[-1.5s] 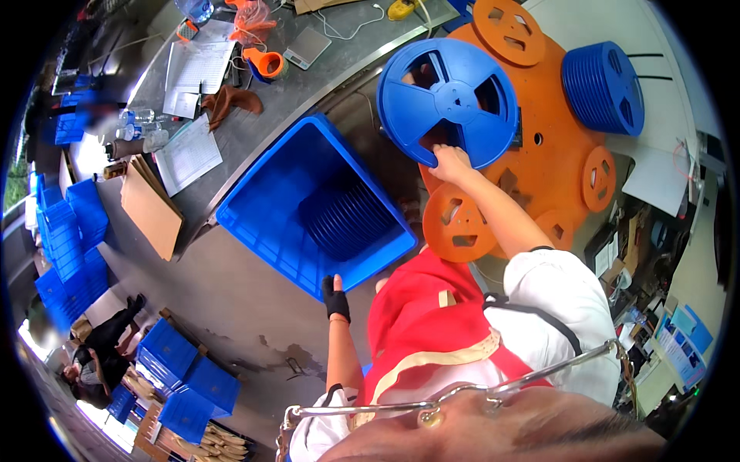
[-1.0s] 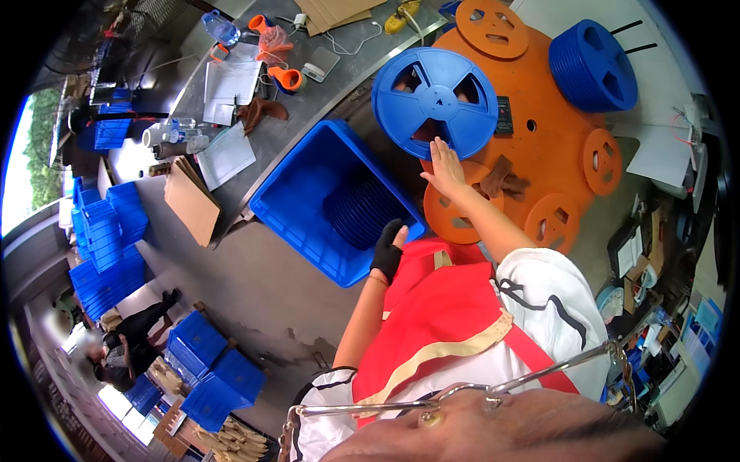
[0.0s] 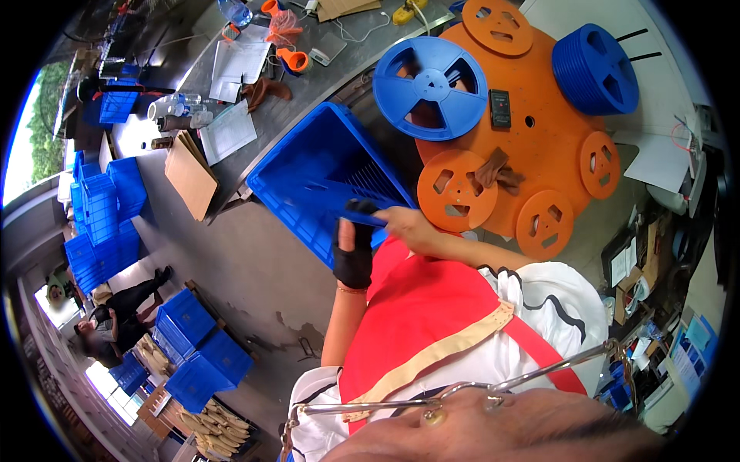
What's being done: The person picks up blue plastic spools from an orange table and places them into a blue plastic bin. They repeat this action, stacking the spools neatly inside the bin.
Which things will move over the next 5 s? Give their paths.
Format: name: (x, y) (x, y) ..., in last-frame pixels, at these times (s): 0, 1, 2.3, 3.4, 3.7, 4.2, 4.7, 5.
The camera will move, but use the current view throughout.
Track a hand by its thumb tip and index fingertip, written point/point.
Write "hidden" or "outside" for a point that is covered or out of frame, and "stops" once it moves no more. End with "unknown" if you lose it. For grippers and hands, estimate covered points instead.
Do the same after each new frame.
stack of blue plastic spools: (341, 203) (345, 231) (353, 228) (344, 243) (347, 231) (350, 209) (335, 247) (343, 234)
blue plastic spool: (430, 88) (407, 118) hidden hidden hidden hidden hidden hidden
blue plastic spool: hidden hidden hidden (429, 92) (442, 94) (352, 199) (339, 242) (347, 230)
blue plastic spool: hidden hidden hidden hidden (398, 99) (398, 99) (428, 98) (423, 100)
left hand: (341, 221)/(354, 205) (309, 241)/(325, 221) (327, 243)/(340, 216) (317, 264)/(327, 251) (324, 249)/(337, 229) (334, 237)/(344, 219) (313, 268)/(319, 255) (326, 255)/(334, 238)
right hand: (391, 214)/(386, 217) (489, 134)/(474, 144) (500, 130)/(483, 137) (423, 140)/(426, 128) (485, 124)/(474, 126) (379, 233)/(375, 222) (421, 151)/(425, 134) (451, 142)/(448, 140)

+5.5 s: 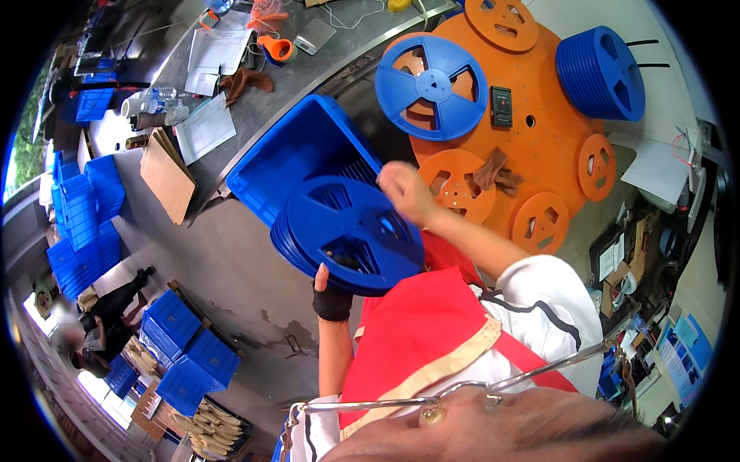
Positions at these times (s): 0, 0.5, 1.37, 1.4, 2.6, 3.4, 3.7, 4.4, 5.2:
stack of blue plastic spools: (347, 236) (334, 246) (338, 248) (335, 248) (311, 215) stops
blue plastic spool: (353, 226) (332, 236) hidden hidden hidden hidden hidden hidden hidden
blue plastic spool: (431, 87) (427, 93) (338, 233) (335, 233) hidden hidden hidden hidden hidden
blue plastic spool: hidden hidden (433, 95) (433, 96) (328, 208) hidden hidden hidden hidden
left hand: (322, 265)/(332, 250) (316, 284)/(318, 266) (321, 290)/(321, 274) (320, 292)/(319, 276) (322, 230)/(321, 220) (318, 238)/(311, 238) (318, 241)/(318, 242) (321, 287)/(323, 291) (357, 309)/(359, 310)
right hand: (385, 184)/(385, 183) (414, 137)/(423, 127) (417, 148)/(422, 128) (417, 146)/(423, 131) (339, 211)/(340, 216) (349, 235)/(355, 233) (424, 203)/(426, 200) (603, 113)/(619, 103) (601, 108)/(603, 98)

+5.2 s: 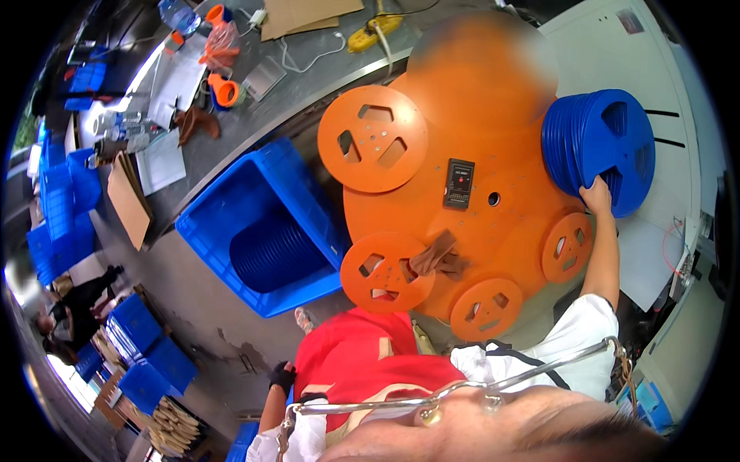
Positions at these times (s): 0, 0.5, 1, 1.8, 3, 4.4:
stack of blue plastic spools: (601, 150) (459, 114) (383, 136) (374, 142) stops
bunch of blue plastic spools: hidden hidden hidden (248, 279) (255, 319) (263, 302)
left hand: (289, 362)/(292, 362) (309, 355)/(310, 352) (311, 365)/(312, 361) (246, 313)/(261, 311) (225, 329)/(235, 315) (242, 333)/(262, 322)
right hand: (585, 187)/(591, 173) (456, 197)/(459, 187) (385, 204)/(390, 189) (269, 338)/(267, 319) (361, 211)/(378, 181) (274, 353)/(278, 329)

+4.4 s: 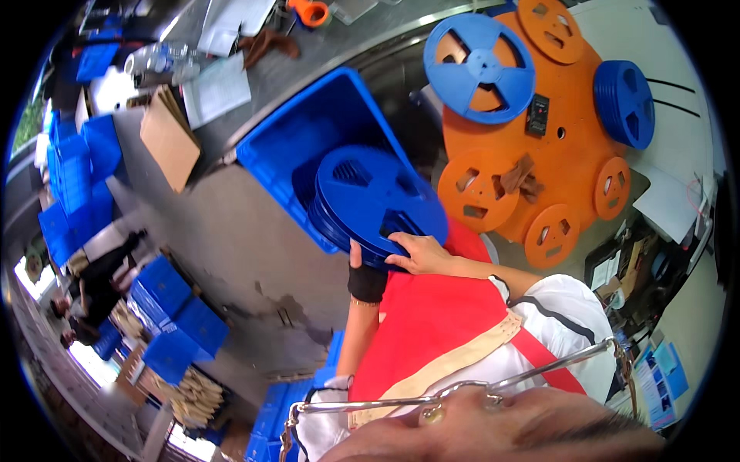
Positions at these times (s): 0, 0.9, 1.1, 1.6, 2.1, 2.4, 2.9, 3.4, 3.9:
bunch of blue plastic spools: (379, 206) (361, 202) (330, 189) (315, 200) (340, 187) (314, 193) (321, 208) (344, 198) (384, 213)
left hand: (354, 242)/(375, 229) (329, 210)/(313, 210) (334, 207)/(319, 207) unknown
right hand: (389, 263)/(392, 237) (369, 229)/(378, 223) (334, 218)/(344, 211) (323, 196)/(329, 190) (348, 188)/(356, 177) (314, 230)/(316, 216) (319, 234)/(323, 229) (364, 224)/(367, 225) (408, 261)/(414, 254)

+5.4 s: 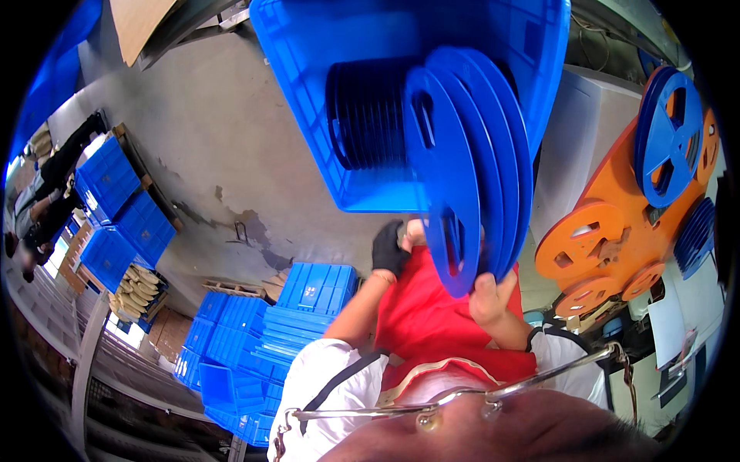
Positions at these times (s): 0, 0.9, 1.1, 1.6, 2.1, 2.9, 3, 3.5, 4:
bunch of blue plastic spools: (468, 171) (358, 91) (356, 81) (330, 56) stops
left hand: (409, 236)/(400, 221) (430, 263)/(417, 245) (430, 262)/(417, 244) (431, 258)/(419, 242) (340, 168)/(339, 146) (342, 164)/(352, 146) (342, 164)/(352, 145) (346, 161)/(352, 149) (352, 157)/(362, 142)
right hand: (483, 275)/(473, 251) (341, 139)/(360, 117) (347, 148)/(359, 120) (445, 227)/(447, 218) (472, 274)/(492, 254) (480, 267)/(501, 245) stops

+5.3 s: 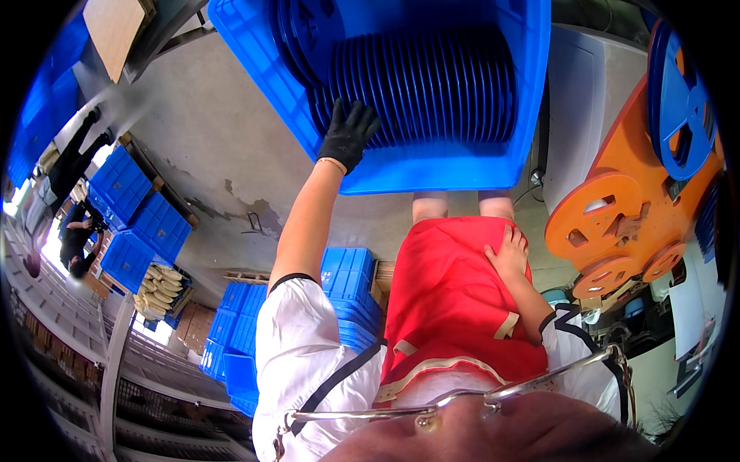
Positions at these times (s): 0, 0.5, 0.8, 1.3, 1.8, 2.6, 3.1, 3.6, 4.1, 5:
left hand: (362, 141)/(378, 119) (369, 139)/(384, 121) (377, 138)/(395, 116) (384, 135)/(397, 118) (389, 132)/(408, 112) (411, 127)/(422, 112) (424, 125)/(434, 106) (437, 123)/(448, 105) (445, 125)/(454, 106) (471, 120)/(479, 101)

